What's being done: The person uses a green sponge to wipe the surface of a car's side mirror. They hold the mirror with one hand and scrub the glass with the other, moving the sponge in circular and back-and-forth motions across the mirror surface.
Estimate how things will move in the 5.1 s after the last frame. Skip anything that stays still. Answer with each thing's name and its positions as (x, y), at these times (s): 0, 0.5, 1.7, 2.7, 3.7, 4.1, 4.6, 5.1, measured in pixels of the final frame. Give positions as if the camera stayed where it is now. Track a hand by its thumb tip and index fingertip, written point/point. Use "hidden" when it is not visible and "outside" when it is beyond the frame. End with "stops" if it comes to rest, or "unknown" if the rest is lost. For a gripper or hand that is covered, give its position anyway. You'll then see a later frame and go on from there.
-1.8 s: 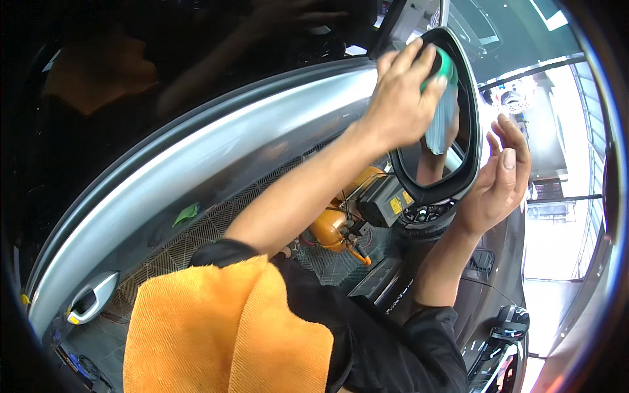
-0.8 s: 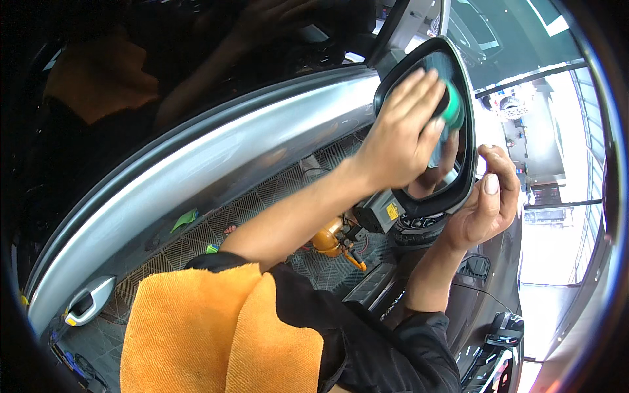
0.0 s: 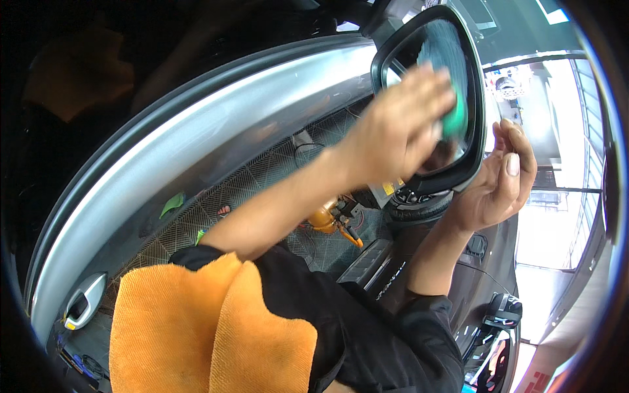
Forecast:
round green sponge pad with black backing: (449, 112) (409, 52) (424, 117) (441, 153) (447, 95) (437, 68) (433, 58) (448, 88)
left hand: (445, 134)/(465, 98) (400, 89)/(396, 58) (412, 130)/(445, 105) (422, 156)/(456, 151) (439, 116)/(461, 84) (447, 87)/(434, 52) (416, 81)/(432, 51) (432, 94)/(463, 69)
right hand: (505, 160)/(516, 128) (504, 163)/(511, 131) (503, 165)/(503, 131) (503, 168)/(507, 134) (502, 167)/(506, 134) (501, 169)/(503, 134) (501, 172)/(501, 140) (500, 176)/(494, 150)

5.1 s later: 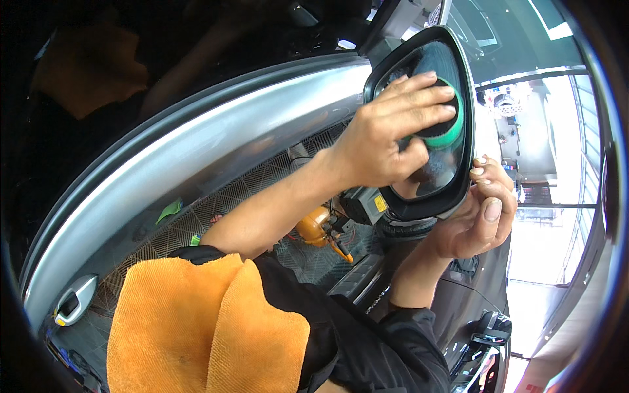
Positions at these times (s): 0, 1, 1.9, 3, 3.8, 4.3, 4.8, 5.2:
round green sponge pad with black backing: (439, 114) (429, 102) (423, 75) (401, 93) (427, 145) (431, 146) stops
left hand: (424, 120)/(456, 95) (429, 138)/(408, 79) (433, 96)/(396, 50) (370, 130)/(377, 133) (367, 119)/(407, 122) (365, 126)/(406, 126) stops
right hand: (487, 205)/(482, 178) (489, 203)/(485, 176) (495, 184)/(493, 154) (416, 126)/(404, 98) (444, 176)/(426, 151) (450, 177)/(430, 149) (457, 183)/(429, 149) (449, 181)/(426, 141)

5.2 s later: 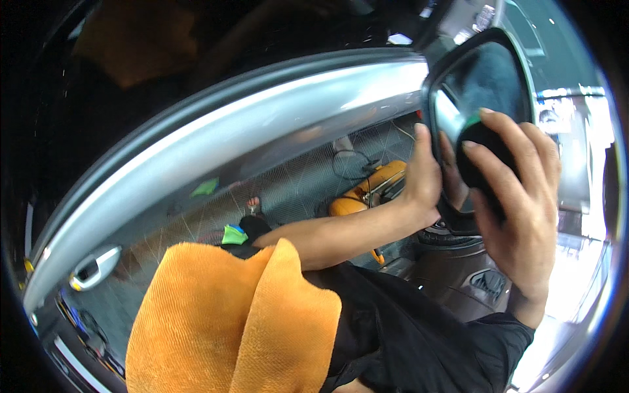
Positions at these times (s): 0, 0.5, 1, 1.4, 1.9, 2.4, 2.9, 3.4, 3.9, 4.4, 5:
round green sponge pad with black backing: (485, 156) (468, 152) (486, 17) hidden hidden hidden hidden hidden (545, 165) (490, 206) (475, 213)
silver car side mirror: (479, 128) (519, 117) (519, 117) (483, 131) (479, 121) (474, 111) (485, 125) (466, 78) (464, 72) (501, 111) (501, 111)
left hand: (418, 126)/(457, 137) (478, 200)/(472, 92) (513, 10)/outside unknown
right hand: (496, 197)/(479, 152) (478, 176)/(499, 122) (460, 262)/(510, 246) (441, 249)/(483, 221) (471, 237)/(495, 228) (467, 229)/(510, 226) (480, 197)/(517, 158) (503, 157)/(499, 116) (503, 143)/(488, 113) (480, 232)/(481, 207) (474, 239)/(477, 215)

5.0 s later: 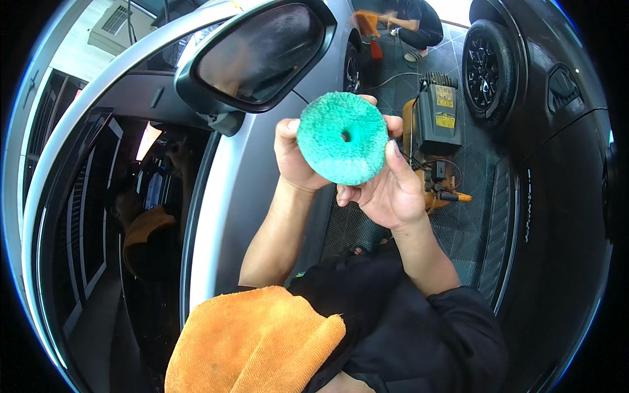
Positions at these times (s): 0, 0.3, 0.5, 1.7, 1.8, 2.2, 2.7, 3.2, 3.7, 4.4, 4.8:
round green sponge pad with black backing: (343, 139) (346, 154) (361, 147) (256, 46) (270, 58) (299, 53) (261, 54) (279, 70) (281, 36) (276, 40) (272, 60)
silver car side mirror: (258, 54) (258, 54) (258, 54) (258, 56) (260, 53) (257, 62) (245, 70) (257, 60) (257, 61) (252, 63) (250, 69)
left hand: (286, 115)/(369, 100) (308, 119)/(378, 122) (328, 119)/(364, 115) (217, 53)/(220, 27) (216, 53)/(220, 26) (226, 43)/(230, 21) (256, 34)/(243, 21) (249, 29)/(244, 13) (247, 30)/(242, 14) (236, 60)/(227, 46) (255, 37)/(243, 32)
right hand: (398, 142)/(354, 133) (386, 142)/(346, 141) (390, 135)/(351, 138) (263, 72)/(263, 42) (267, 76)/(268, 48) (283, 78)/(281, 47) (275, 83)/(272, 59) (278, 71)/(293, 49) (278, 65)/(290, 41) (275, 64)/(276, 39) (277, 75)/(287, 45)

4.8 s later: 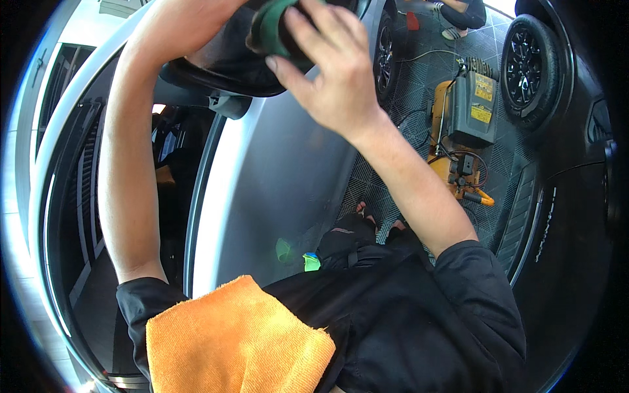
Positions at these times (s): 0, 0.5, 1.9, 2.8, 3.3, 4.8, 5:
round green sponge pad with black backing: (285, 28) (320, 19) (277, 64) (281, 63) (283, 45) (255, 60) (287, 53)
silver car side mirror: (255, 39) (266, 36) (271, 64) (276, 46) (272, 42) (267, 41) (263, 47)
left hand: outside (263, 2)/(249, 2) (225, 18)/(230, 7) outside/(249, 2) outside/(248, 1) outside/(248, 6) outside/(248, 6)
right hand: (292, 47)/(306, 9) (307, 45)/(317, 26) (279, 66)/(256, 35) (269, 69)/(256, 39) (275, 59)/(266, 31) (266, 60)/(246, 46) (293, 61)/(264, 59)

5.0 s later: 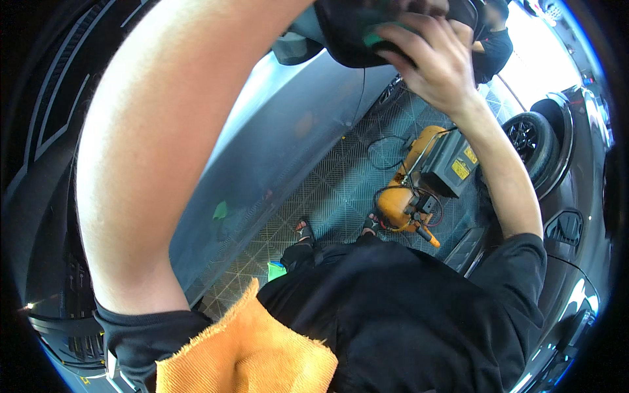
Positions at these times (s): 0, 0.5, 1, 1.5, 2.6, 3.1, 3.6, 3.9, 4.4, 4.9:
round green sponge pad with black backing: (388, 37) (412, 47) (379, 41) (363, 38) (477, 33) (396, 15) (436, 43) (434, 24) (440, 5) (423, 33)
silver car side mirror: (383, 18) (383, 24) (390, 20) (396, 21) (398, 17) (387, 12) (374, 9) (382, 3) outside (394, 2)
right hand: (380, 46)/(369, 27) (391, 52)/(388, 31) (375, 51)/(362, 35) (387, 58)/(366, 45) (430, 21)/(447, 9) (421, 17)/(452, 17) (458, 17)/(483, 33) (451, 17)/(476, 30) (477, 15)/(497, 30) (434, 15)/(468, 28)

